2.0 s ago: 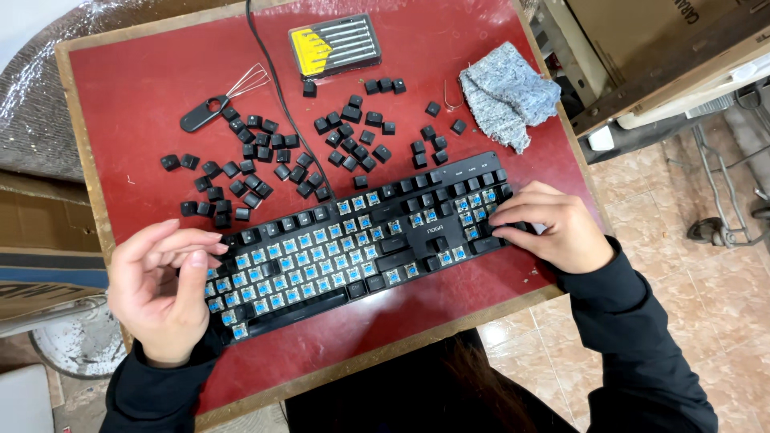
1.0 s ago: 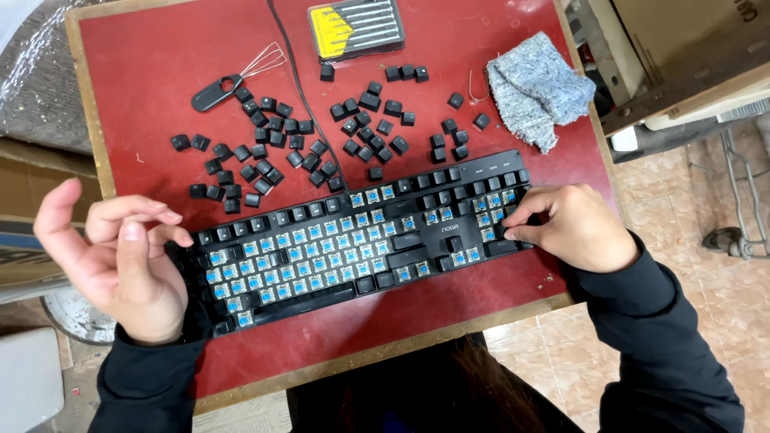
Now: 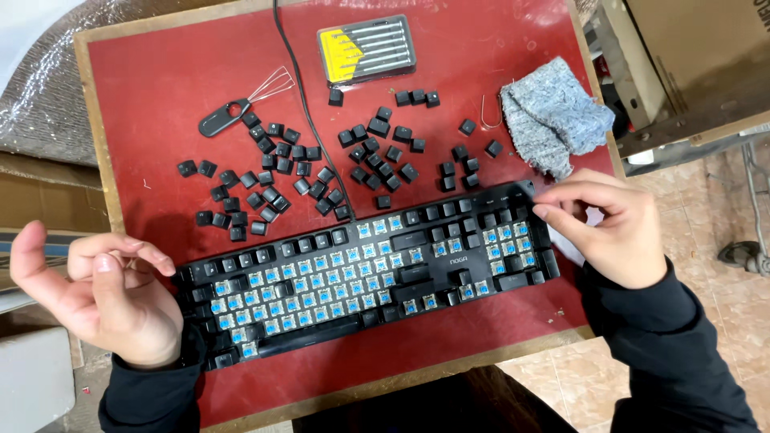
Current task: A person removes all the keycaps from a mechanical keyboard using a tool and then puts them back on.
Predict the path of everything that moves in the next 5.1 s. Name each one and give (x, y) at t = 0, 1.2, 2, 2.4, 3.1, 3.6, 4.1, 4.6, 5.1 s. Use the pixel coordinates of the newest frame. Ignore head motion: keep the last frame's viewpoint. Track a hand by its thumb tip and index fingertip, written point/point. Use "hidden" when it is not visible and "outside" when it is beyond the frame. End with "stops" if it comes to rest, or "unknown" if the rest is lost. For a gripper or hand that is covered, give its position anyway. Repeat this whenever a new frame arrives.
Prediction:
black keycap: (472, 165) (498, 251) (494, 252) stops
black keycap: (460, 153) (460, 153) (460, 153) (460, 153) (460, 153) (460, 153) (480, 160) (530, 251) (527, 254)
left hand: (104, 254)/(40, 231) (105, 258)/(47, 230) (110, 250)/(55, 223) (113, 249)/(60, 222) (112, 258)/(60, 235) (99, 263)/(46, 240) (102, 261)/(43, 239) (109, 252)/(57, 228) (111, 251)/(60, 229)
right hand: (534, 207)/(535, 202) (495, 261)/(500, 244) (498, 261)/(499, 245) (494, 257)/(498, 246) (510, 206)/(508, 189) (466, 165)/(461, 141) (485, 172)/(483, 155) (537, 262)/(532, 244) (537, 262)/(528, 247)

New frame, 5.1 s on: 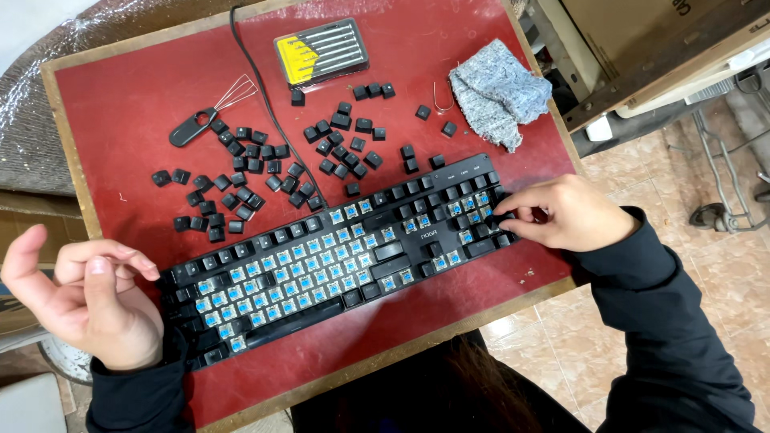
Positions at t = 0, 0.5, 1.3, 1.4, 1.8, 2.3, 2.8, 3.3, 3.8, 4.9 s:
left hand: (96, 253)/(45, 235) (98, 252)/(49, 234) (107, 249)/(60, 231) (107, 249)/(60, 230) (107, 249)/(61, 230) (106, 249)/(60, 229) (111, 250)/(63, 235) (82, 253)/(32, 243) (90, 236)/(14, 236) (178, 316)/(154, 325)
right hand: (504, 227)/(495, 215) (504, 230)/(496, 225) (502, 231)/(498, 227) (501, 231)/(497, 225) (502, 237)/(500, 222) (500, 231)/(495, 225) (498, 226)/(494, 226) (531, 196)/(538, 203) (546, 193)/(553, 204) (348, 168)/(343, 156)

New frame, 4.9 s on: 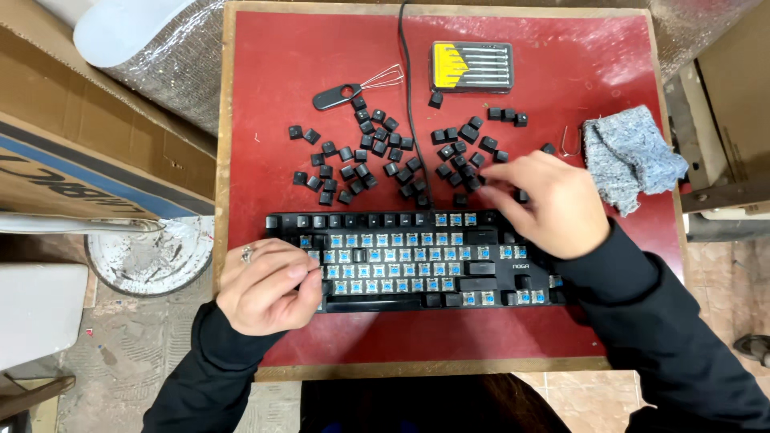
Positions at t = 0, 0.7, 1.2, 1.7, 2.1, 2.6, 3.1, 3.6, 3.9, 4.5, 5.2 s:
black keycap: (445, 153) (447, 149) (465, 167) (446, 221) stops
black keycap: (458, 161) (458, 161) (458, 161) (458, 161) (458, 161) (458, 161) (458, 161) (462, 161) (418, 251) (366, 289) (371, 284)
left hand: (318, 266)/(304, 267) (342, 318)/(350, 322) (363, 350)/(373, 344) (384, 342)/(393, 339) (387, 336)/(396, 334) (386, 331)/(400, 331) (389, 336)/(396, 331) (391, 354)/(397, 355) (405, 403)/(413, 404) (409, 408)/(414, 408) (412, 404)/(420, 405)
right hand: (490, 184)/(489, 172) (445, 157)/(460, 148) (465, 174)/(473, 163) (447, 227)/(450, 212) (444, 226)/(445, 214) (462, 216)/(460, 194) (474, 166)/(475, 158) (468, 166)/(465, 151) (422, 244)/(423, 237) (369, 298)/(366, 294) (377, 293)/(377, 272)

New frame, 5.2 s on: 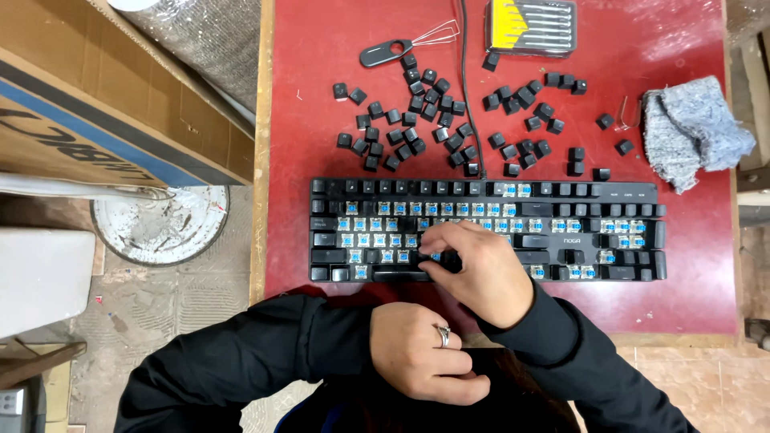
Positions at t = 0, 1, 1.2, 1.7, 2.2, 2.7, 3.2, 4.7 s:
left hand: (475, 376)/(481, 378) (471, 371)/(485, 376) (472, 371)/(484, 375) (470, 375)/(485, 379) (474, 374)/(485, 377) (473, 372)/(488, 377) (465, 373)/(487, 374) (466, 377)/(506, 377)
right hand: (424, 265)/(426, 244) (420, 264)/(421, 258) (418, 264)/(416, 256) (423, 260)/(419, 247) (423, 260)/(421, 239) (423, 259)/(417, 257) (467, 240)/(465, 220) (459, 119)/(459, 106)

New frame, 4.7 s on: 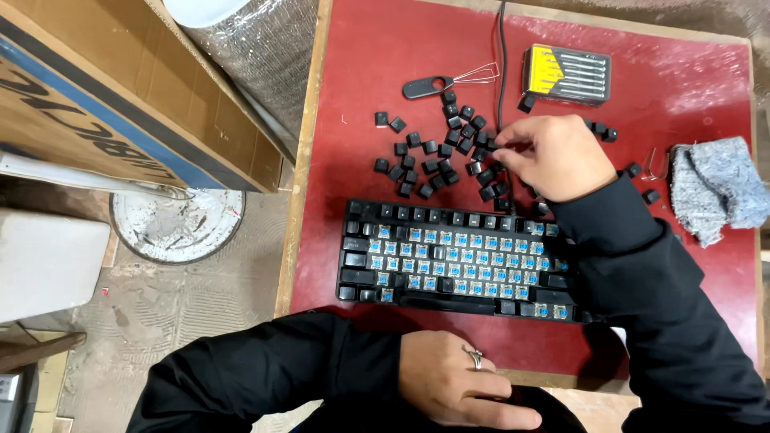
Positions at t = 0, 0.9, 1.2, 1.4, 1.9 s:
black keycap: (445, 150) (445, 150) (441, 151) (440, 152) (471, 276)
left hand: (495, 413)/(537, 417) (498, 393)/(534, 400) (496, 391)/(534, 401) (494, 389)/(534, 403) (493, 402)/(532, 415)
right hand: (497, 156)/(497, 143) (447, 148)/(440, 143) (444, 152)/(431, 144) (444, 152)/(433, 148) (476, 281)/(469, 266)

